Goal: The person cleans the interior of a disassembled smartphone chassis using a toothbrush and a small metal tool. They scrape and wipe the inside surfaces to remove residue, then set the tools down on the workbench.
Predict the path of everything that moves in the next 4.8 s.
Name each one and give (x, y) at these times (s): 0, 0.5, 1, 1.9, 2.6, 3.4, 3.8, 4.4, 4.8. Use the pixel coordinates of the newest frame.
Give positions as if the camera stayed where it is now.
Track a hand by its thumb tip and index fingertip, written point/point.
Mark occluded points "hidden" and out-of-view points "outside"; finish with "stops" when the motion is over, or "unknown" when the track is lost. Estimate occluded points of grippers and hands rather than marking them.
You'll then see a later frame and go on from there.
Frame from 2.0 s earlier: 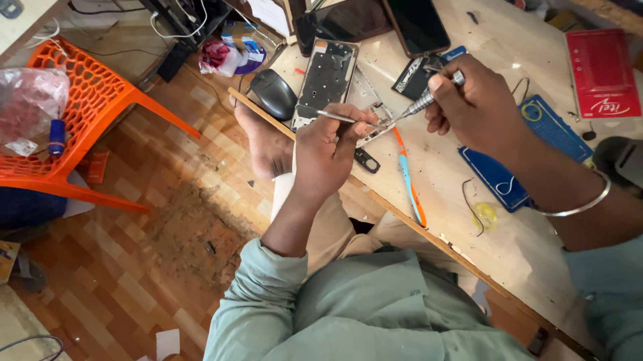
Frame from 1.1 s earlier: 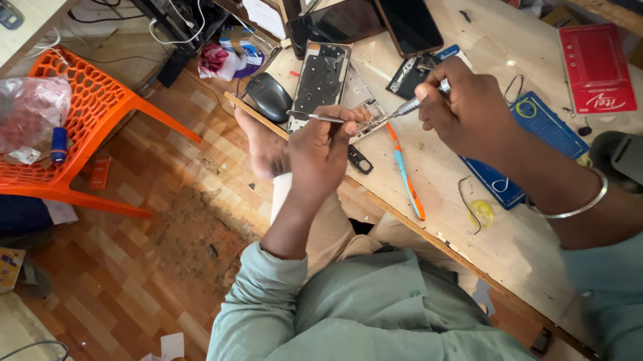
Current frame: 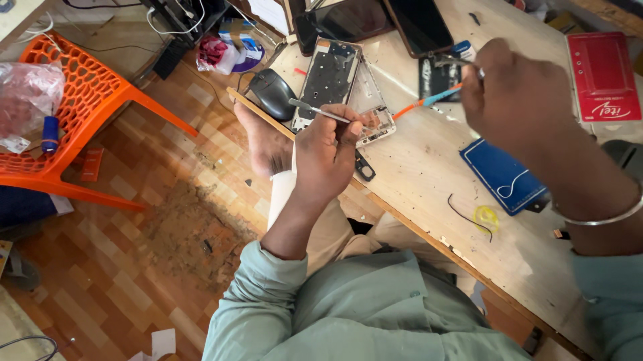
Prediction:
thin flat metal spudger: (328, 114) (325, 117) (321, 114) (319, 114) (320, 116) (311, 115) (313, 112) (314, 113) (319, 111)
silver precision screwdriver: (458, 63) (458, 61) (408, 127) (410, 150) (417, 152) (414, 138) (430, 84) (454, 85) (506, 34)
orange and blue toothbrush: (435, 98) (435, 92) (436, 83) (436, 83) (436, 83) (436, 83) (440, 65) stops
left hand: (358, 120)/(353, 117) (355, 121)/(352, 117) (351, 116)/(347, 114) stops
right hand: (467, 70)/(488, 70) (435, 93)/(450, 87) (408, 131)/(415, 120) (417, 165)/(420, 154) (426, 158)/(424, 146) (420, 146)/(433, 139) (428, 100)/(446, 92) (444, 84)/(451, 81) (495, 38)/(500, 36)

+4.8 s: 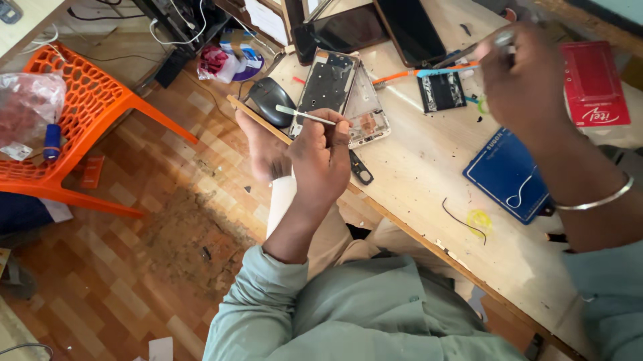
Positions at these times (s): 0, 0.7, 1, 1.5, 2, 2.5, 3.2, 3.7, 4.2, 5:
thin flat metal spudger: (315, 118) (325, 123) (326, 123) (336, 127) (336, 129) (340, 126) (341, 128) (337, 133) (326, 129) (325, 127)
silver precision screwdriver: (494, 44) (449, 101) (419, 115) (411, 121) stops
orange and blue toothbrush: (432, 72) (435, 79) (452, 79) stops
left hand: (343, 122)/(340, 119) (350, 125)/(346, 122) (354, 126)/(350, 123) (366, 131)/(360, 127) (363, 131)/(359, 127) (364, 131)/(362, 127) (364, 130)/(359, 128) (361, 133)/(359, 129) (350, 131)/(347, 130) (352, 131)/(348, 128)
right hand: (484, 48)/(489, 46) (434, 101)/(437, 106) (411, 117)/(406, 117) (403, 125)/(400, 122) (402, 126)/(399, 124) (405, 124)/(401, 121) (403, 126)/(399, 123) (399, 127)/(397, 125) (399, 128)/(396, 124) (405, 124)/(397, 123)

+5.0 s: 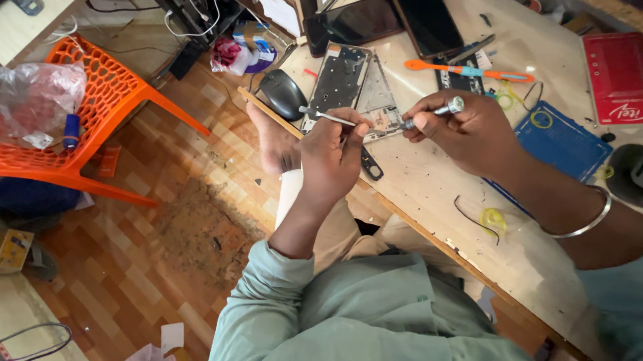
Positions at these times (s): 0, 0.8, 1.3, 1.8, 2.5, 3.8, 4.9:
silver precision screwdriver: (427, 116) (428, 123) (430, 123) (431, 122) (430, 123) (431, 121) (419, 128)
right hand: (419, 118)/(411, 117) (415, 125)/(416, 124) (418, 127)/(422, 124) (418, 127)/(423, 122) (419, 127)/(422, 122) (422, 124)/(423, 120) (411, 142)/(416, 127)

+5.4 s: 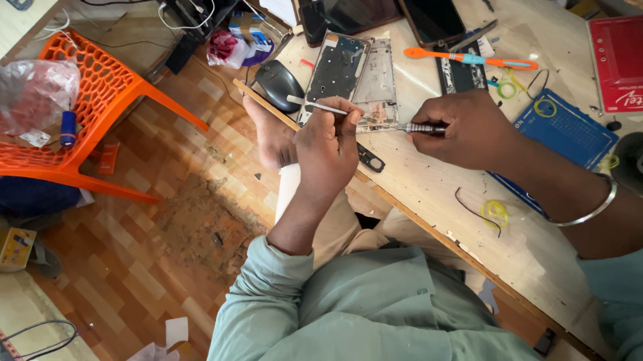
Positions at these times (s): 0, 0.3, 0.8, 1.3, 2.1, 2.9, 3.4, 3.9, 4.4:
silver precision screwdriver: (420, 128) (421, 127) (409, 133) (425, 125) (423, 127) (424, 127) (423, 122) (422, 118) (439, 110)
right hand: (414, 141)/(416, 129) (412, 141)/(414, 128) (402, 147)/(405, 131) (419, 140)/(421, 124) (417, 142)/(421, 129) (416, 143)/(418, 128) (414, 138)/(416, 122) (414, 134)/(414, 115) (428, 126)/(429, 108)

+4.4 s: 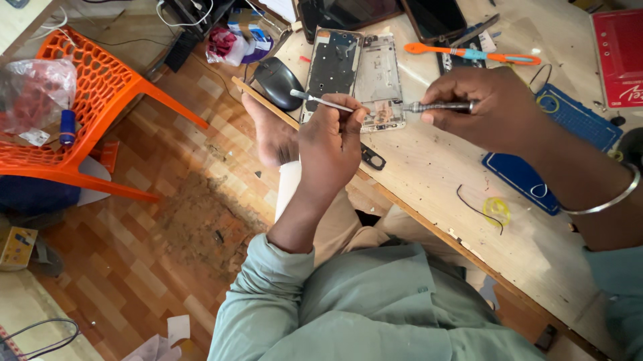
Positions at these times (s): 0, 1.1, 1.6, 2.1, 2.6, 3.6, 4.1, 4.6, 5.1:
thin flat metal spudger: (331, 104) (330, 105) (331, 103) (337, 104) (334, 104) (328, 107) (328, 108) (331, 113) (340, 113)
silver precision screwdriver: (437, 106) (436, 100) (440, 104) (434, 111) (430, 122) (425, 123) (421, 124) (432, 122) (431, 122)
left hand: (363, 109)/(354, 108) (363, 109)/(354, 108) (362, 109)/(352, 107) (363, 108)/(353, 107) (361, 110)/(352, 108) (359, 112)/(349, 109) (359, 112)/(349, 110) (363, 118)/(355, 117) (367, 121)/(358, 125)
right hand: (426, 122)/(427, 105) (422, 111)/(426, 99) (420, 118)/(430, 102) (424, 124)/(432, 109) (427, 133)/(436, 124) (427, 133)/(436, 125) (420, 136)/(425, 125) (427, 139)/(428, 122) (422, 137)/(429, 123)

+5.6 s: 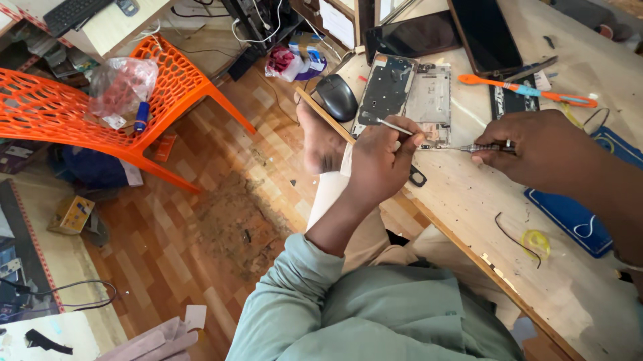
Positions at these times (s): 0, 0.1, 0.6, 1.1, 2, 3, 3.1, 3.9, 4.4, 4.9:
thin flat metal spudger: (395, 127) (395, 127) (395, 135) (388, 139) (379, 119) (368, 118) (372, 118) (367, 119) (384, 137) (382, 139)
silver precision screwdriver: (483, 147) (483, 148) (491, 134) (484, 138) (477, 143) (478, 141) (477, 142) (475, 143) (482, 133) (463, 149)
white smartphone chassis: (429, 104) (428, 105) (431, 117) (428, 120) (424, 123) (424, 123) (424, 123) (430, 117) stops
left hand: (421, 136)/(413, 141) (421, 137)/(411, 143) (421, 147)/(417, 147) (413, 147)/(408, 145) (396, 134)/(393, 127) (391, 131)/(389, 126) (392, 132)/(390, 127) (389, 126)/(385, 123) (407, 146)/(404, 142) (406, 147)/(401, 143)
right hand: (473, 162)/(484, 147) (471, 162)/(483, 146) (489, 144)/(489, 129) (479, 134)/(493, 131) (470, 143)/(482, 135) (471, 143)/(483, 137) (471, 143)/(483, 135) (471, 146)/(481, 134) (480, 133)/(488, 125) (461, 146)/(471, 137)

